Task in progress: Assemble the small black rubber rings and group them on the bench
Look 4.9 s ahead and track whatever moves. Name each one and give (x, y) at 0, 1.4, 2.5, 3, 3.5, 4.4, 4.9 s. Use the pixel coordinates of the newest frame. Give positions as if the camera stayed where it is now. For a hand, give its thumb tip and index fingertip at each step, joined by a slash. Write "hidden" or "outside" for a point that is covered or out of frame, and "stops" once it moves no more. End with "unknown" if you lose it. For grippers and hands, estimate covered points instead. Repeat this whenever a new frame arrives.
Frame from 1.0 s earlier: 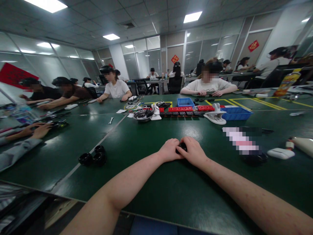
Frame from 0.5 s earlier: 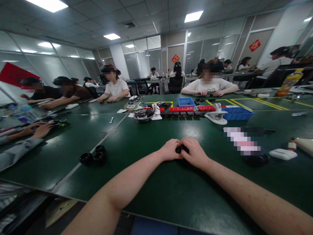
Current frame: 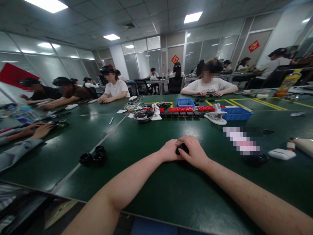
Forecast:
right hand: (181, 149)/(178, 144) (187, 143)/(184, 133) (223, 132)/(245, 131) stops

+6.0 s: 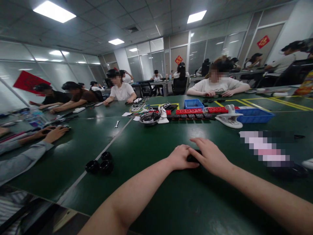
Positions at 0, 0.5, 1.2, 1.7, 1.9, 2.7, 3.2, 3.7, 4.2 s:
left hand: (199, 166)/(196, 157) (197, 165)/(195, 156) (196, 167)/(197, 159) (202, 171)/(196, 156) (202, 169)/(195, 157) (199, 170)/(198, 158) (202, 172)/(196, 155) (196, 169)/(196, 160) (201, 172)/(201, 153)
right hand: (191, 147)/(190, 141) (192, 158)/(194, 153) (202, 164)/(194, 168) (194, 155)/(196, 148) (193, 154)/(196, 151) (200, 162)/(193, 161) (192, 158)/(194, 149) (198, 161)/(193, 160) (196, 159)/(193, 151)

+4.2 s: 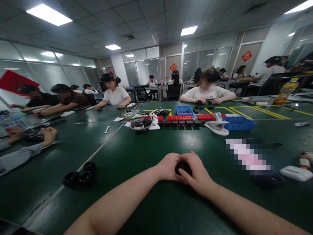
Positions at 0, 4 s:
left hand: (187, 182)/(188, 162) (189, 168)/(182, 151)
right hand: (181, 169)/(179, 161) (188, 159)/(184, 158)

